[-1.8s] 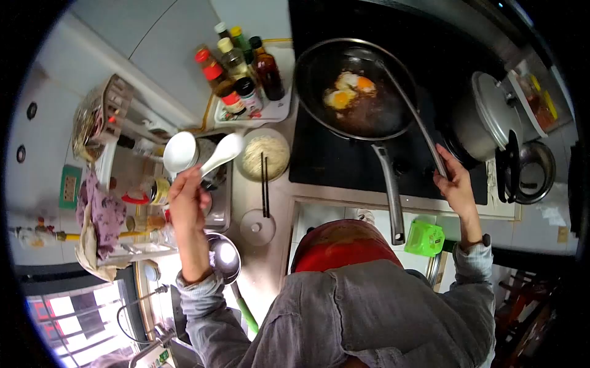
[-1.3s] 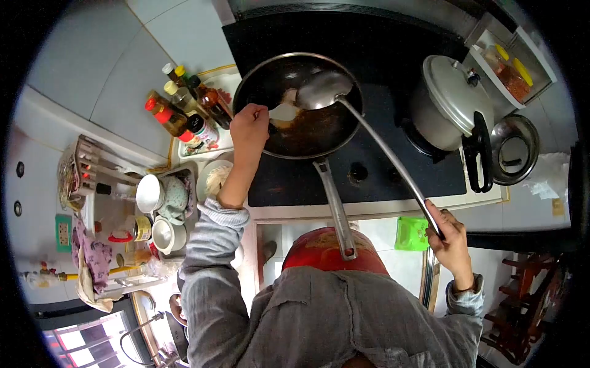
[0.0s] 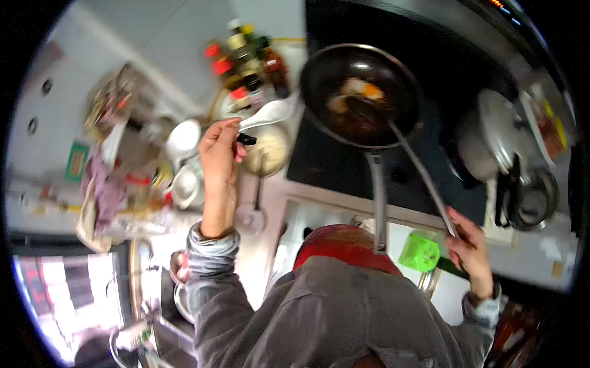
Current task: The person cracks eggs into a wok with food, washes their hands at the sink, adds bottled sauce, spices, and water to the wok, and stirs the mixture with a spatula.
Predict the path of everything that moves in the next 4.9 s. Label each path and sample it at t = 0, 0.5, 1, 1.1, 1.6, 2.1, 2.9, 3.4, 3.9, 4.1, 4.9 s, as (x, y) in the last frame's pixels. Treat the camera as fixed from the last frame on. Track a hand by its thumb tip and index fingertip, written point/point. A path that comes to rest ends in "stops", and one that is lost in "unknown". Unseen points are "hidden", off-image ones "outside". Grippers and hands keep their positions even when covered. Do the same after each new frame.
white ceramic soup spoon: (267, 115) (186, 192) (187, 193) (187, 193) hidden hidden hidden hidden hidden hidden hidden
long-handled metal ladle: (406, 147) (414, 140) (412, 123) (416, 116) (403, 115) (418, 132) (440, 151) (454, 169) (460, 164) (461, 157) (435, 162)
small steel saucepan with green handle: (208, 247) (208, 247) (208, 247) (208, 247) (208, 247) (208, 248) (281, 137) (369, 105) (356, 92) (349, 89) (323, 81)
left hand: (231, 125)/(238, 121) (165, 193)/(169, 194) (177, 199)/(177, 201) (177, 205)/(177, 204) (207, 279)/(199, 274) (227, 289)/(228, 283) (254, 245)/(257, 219) (346, 153)/(343, 146) (330, 138)/(330, 133) (323, 138)/(322, 131) (298, 137)/(297, 128)
right hand: (448, 245)/(449, 212) (446, 227)/(448, 195) (435, 191)/(438, 163) (437, 186)/(440, 158) (430, 183)/(432, 156) (433, 189)/(436, 164) (456, 219)/(455, 191) (463, 227)/(461, 197) (469, 222)/(467, 191) (465, 213)/(466, 182) (455, 215)/(445, 184)

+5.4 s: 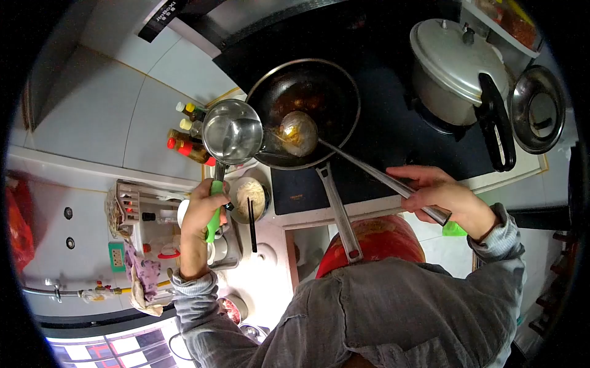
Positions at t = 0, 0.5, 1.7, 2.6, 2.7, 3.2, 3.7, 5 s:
long-handled metal ladle: (355, 163) (366, 126) (320, 148) (329, 127) (330, 137) (335, 129) (334, 126) (340, 157)
small steel saucepan with green handle: (232, 132) (239, 123) (189, 323) (217, 365) (225, 360) (242, 351) stops
left hand: (226, 197)/(226, 186) (232, 199)/(222, 177) (221, 327)/(222, 323) (244, 361)/(246, 357) (248, 356)/(250, 356) (248, 349)/(246, 351) (333, 235)/(341, 223) (298, 248)/(302, 232)
right hand: (410, 204)/(390, 173) (410, 196)/(398, 156) (377, 184)/(358, 163) (392, 153)/(369, 141) (386, 162)/(364, 146) (404, 167)/(382, 145) (409, 163)/(381, 140) (410, 200)/(390, 165)

